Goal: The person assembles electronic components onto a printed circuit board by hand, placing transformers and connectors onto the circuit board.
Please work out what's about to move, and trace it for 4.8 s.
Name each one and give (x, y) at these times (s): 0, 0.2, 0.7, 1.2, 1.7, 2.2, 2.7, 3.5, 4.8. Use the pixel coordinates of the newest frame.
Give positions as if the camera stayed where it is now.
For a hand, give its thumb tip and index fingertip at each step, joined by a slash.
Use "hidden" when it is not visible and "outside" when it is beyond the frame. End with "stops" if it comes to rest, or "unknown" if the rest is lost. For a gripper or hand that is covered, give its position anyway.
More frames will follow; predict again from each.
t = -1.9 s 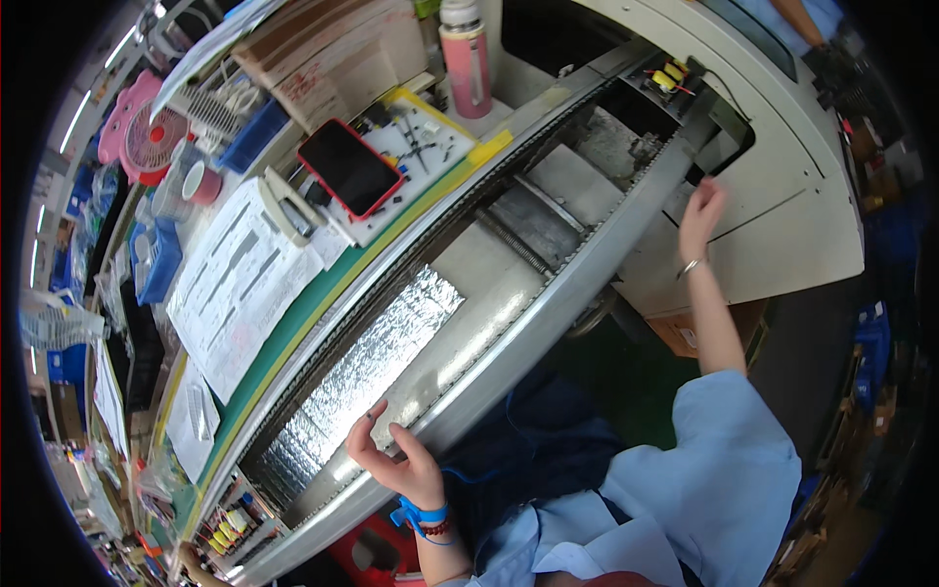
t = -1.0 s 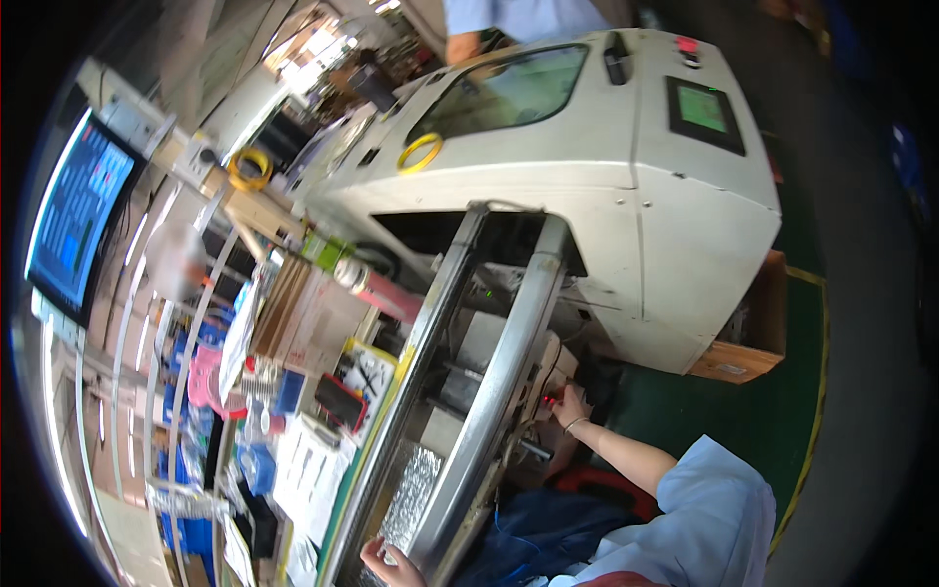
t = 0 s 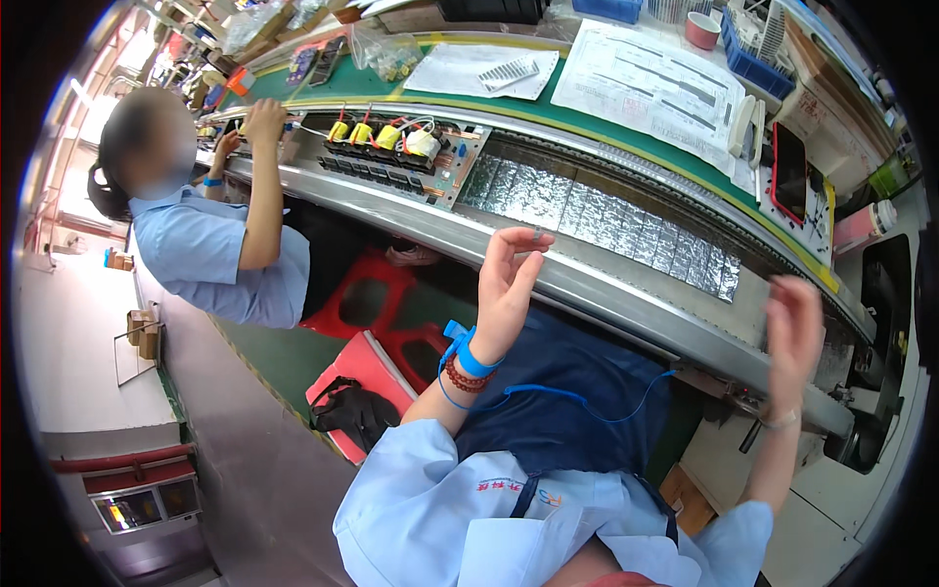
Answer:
circuit board with yellow transformers: (393, 150) (393, 150) (393, 150) (393, 150) (393, 150) (439, 149) (437, 180) (496, 191) (599, 221)
left hand: (538, 256)/(535, 233) (532, 263)/(528, 240) (500, 256)/(498, 231) (462, 222)/(450, 196) (463, 227)/(454, 205) (498, 241)/(499, 218) (516, 290)/(516, 281) (495, 296)/(501, 292) (580, 315)/(594, 294)
right hand: (775, 306)/(778, 282) (599, 245)/(589, 210) (522, 232)/(522, 222) (495, 155)/(498, 151) (498, 149)/(503, 141) (529, 170)/(534, 163) (527, 246)/(538, 255) (597, 271)/(605, 278) (622, 336)/(625, 305)

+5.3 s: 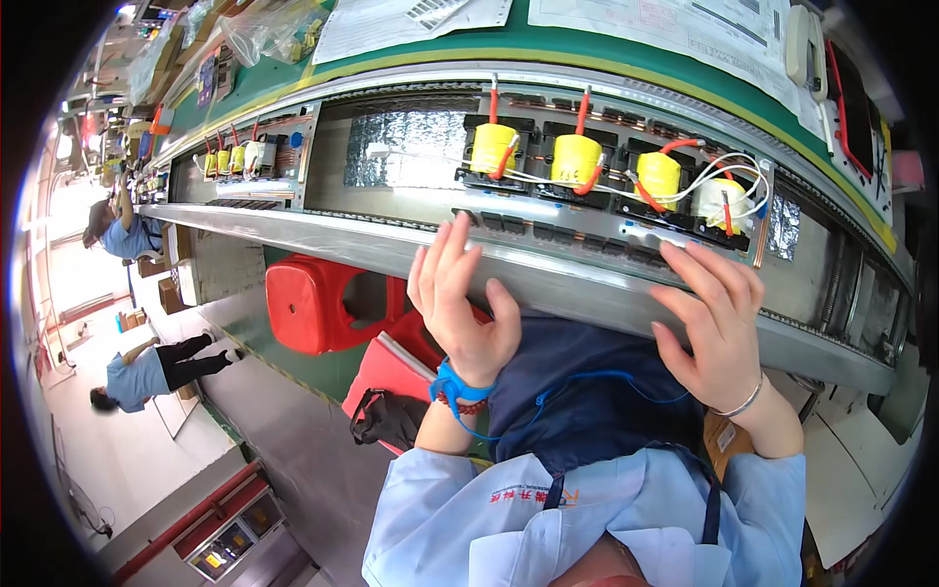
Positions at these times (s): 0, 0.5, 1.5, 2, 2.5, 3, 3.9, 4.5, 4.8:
circuit board with yellow transformers: (613, 179) (613, 179) (630, 175) (647, 187) (686, 201) stops
left hand: (490, 278)/(480, 245) (484, 247)/(489, 214) (514, 199)/(517, 102) (500, 215)/(486, 157) (567, 262)/(598, 233) (641, 277)/(667, 246) (622, 329)/(637, 319) (602, 335)/(622, 333) (607, 353)/(624, 352)
right hand: (667, 325)/(668, 292) (807, 277)/(812, 245) (642, 214)/(627, 141) (712, 225)/(719, 143) (746, 223)/(760, 145) (836, 253)/(839, 233) (832, 226)/(825, 217) (830, 238)/(822, 233) (830, 242)/(824, 236)

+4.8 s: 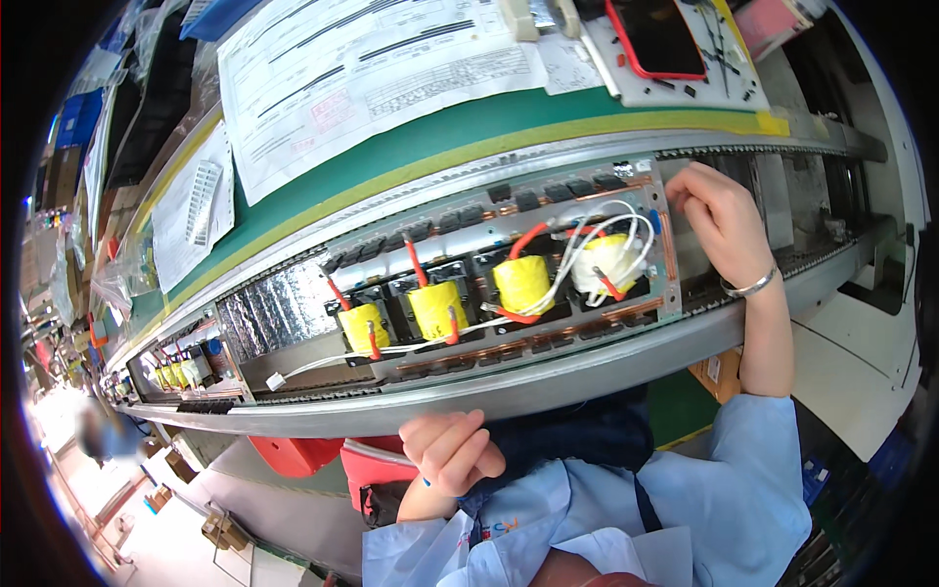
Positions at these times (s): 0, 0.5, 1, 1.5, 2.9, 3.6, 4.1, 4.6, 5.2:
circuit board with yellow transformers: (499, 286) (499, 286) (499, 286) (499, 286) (601, 296) (774, 217) stops
circuit board with yellow transformers: (188, 371) (188, 371) (188, 371) (188, 371) (188, 371) (188, 371) (188, 371) (241, 323) (259, 315)
left hand: (475, 434)/(480, 435) (504, 454)/(492, 438) (511, 468)/(486, 444) (483, 457)/(482, 446) (485, 489)/(494, 481) (479, 494)/(479, 479) (351, 458)/(344, 459) (188, 402)/(184, 401) (184, 396)/(189, 385)
right hand: (688, 200)/(680, 197) (713, 168)/(694, 158) (600, 168)/(559, 129) (555, 188)/(516, 138) (550, 317)/(500, 251) (431, 421)/(390, 382) (424, 383)/(405, 313) (557, 310)/(554, 241) (554, 205)/(550, 163)

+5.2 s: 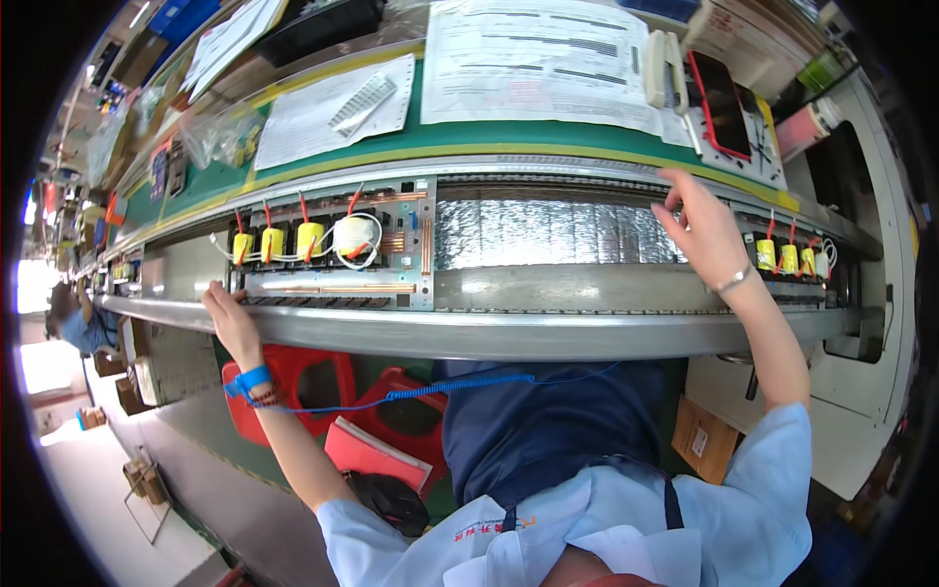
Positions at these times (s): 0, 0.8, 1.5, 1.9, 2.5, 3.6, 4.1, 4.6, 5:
circuit board with yellow transformers: (330, 247) (461, 247) (487, 241) (495, 242) (488, 240) (488, 240) (488, 240) (507, 243) (519, 237)
left hand: (213, 286)/(217, 284) (289, 292)/(302, 266) (306, 332)/(305, 302) (313, 356)/(306, 320) (479, 362)/(482, 337) (443, 331)/(447, 300) (404, 325)/(407, 309) (399, 317)/(399, 293) (437, 319)/(436, 291)
right hand: (661, 214)/(663, 188) (605, 226)/(608, 218) (600, 229)/(603, 218) (607, 240)/(610, 231) (628, 305)/(614, 287) (515, 364)/(489, 321) (596, 334)/(585, 313) (628, 323)/(621, 302) (622, 330)/(613, 312)

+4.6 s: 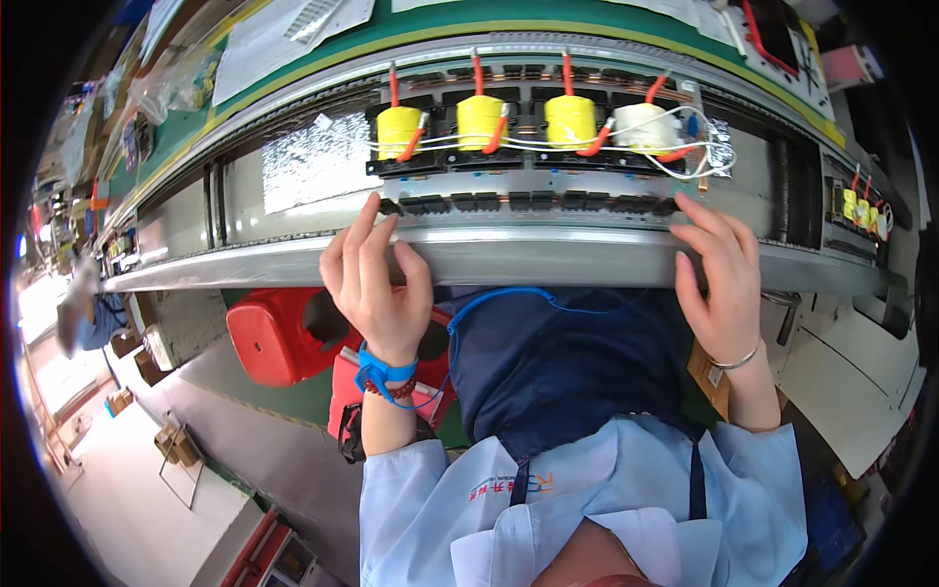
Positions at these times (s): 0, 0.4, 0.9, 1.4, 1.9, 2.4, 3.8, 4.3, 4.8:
circuit board with yellow transformers: (860, 214) (860, 214) (860, 214) (860, 214) (883, 240) (885, 242) hidden hidden hidden
circuit board with yellow transformers: (536, 144) (551, 138) (558, 131) (578, 143) (578, 143) (578, 143) (637, 155) (657, 159) (671, 164)
left hand: (396, 247)/(392, 217) (445, 247)/(441, 210) (490, 247)/(489, 206) (540, 255)/(556, 208) (529, 267)/(546, 236) (525, 277)/(547, 252) (655, 277)/(678, 247) (636, 291)/(663, 263) (676, 284)/(693, 257)
right hand: (690, 258)/(686, 231) (684, 267)/(677, 244) (686, 267)/(680, 253) (812, 229)/(813, 217) (819, 216)/(825, 208) (829, 215)/(835, 214) (880, 217)/(881, 206) (766, 281)/(766, 259) (750, 275)/(748, 258)

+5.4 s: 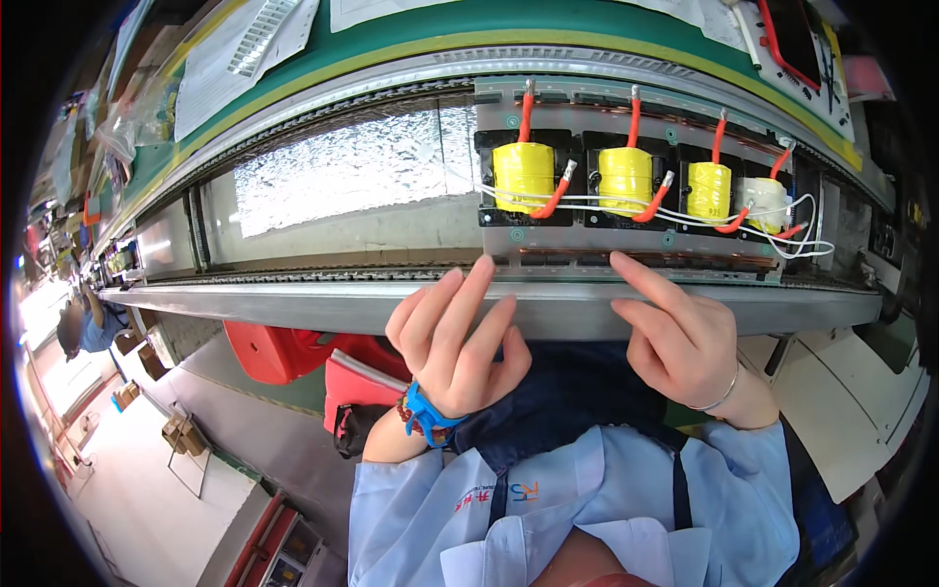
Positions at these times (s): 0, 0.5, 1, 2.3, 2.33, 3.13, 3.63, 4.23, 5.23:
circuit board with yellow transformers: (653, 188) (688, 213) (688, 213) (688, 213) (688, 213) (688, 213) (688, 213) (719, 227) (685, 231)
left hand: (497, 320)/(503, 295) (495, 347)/(484, 345) (479, 392)/(465, 376) (549, 139)/(568, 99) (552, 146)/(571, 98) (720, 244)/(666, 163) (720, 227)/(673, 166) (580, 225)/(547, 114) (228, 126)/(268, 66)
right hand: (650, 327)/(637, 312) (672, 367)/(674, 347) (674, 371)/(672, 363) (875, 191)/(868, 176) (873, 190)/(866, 175) (856, 205)/(849, 193) (854, 215)/(849, 203) (831, 225)/(822, 220) (814, 222)/(806, 217)

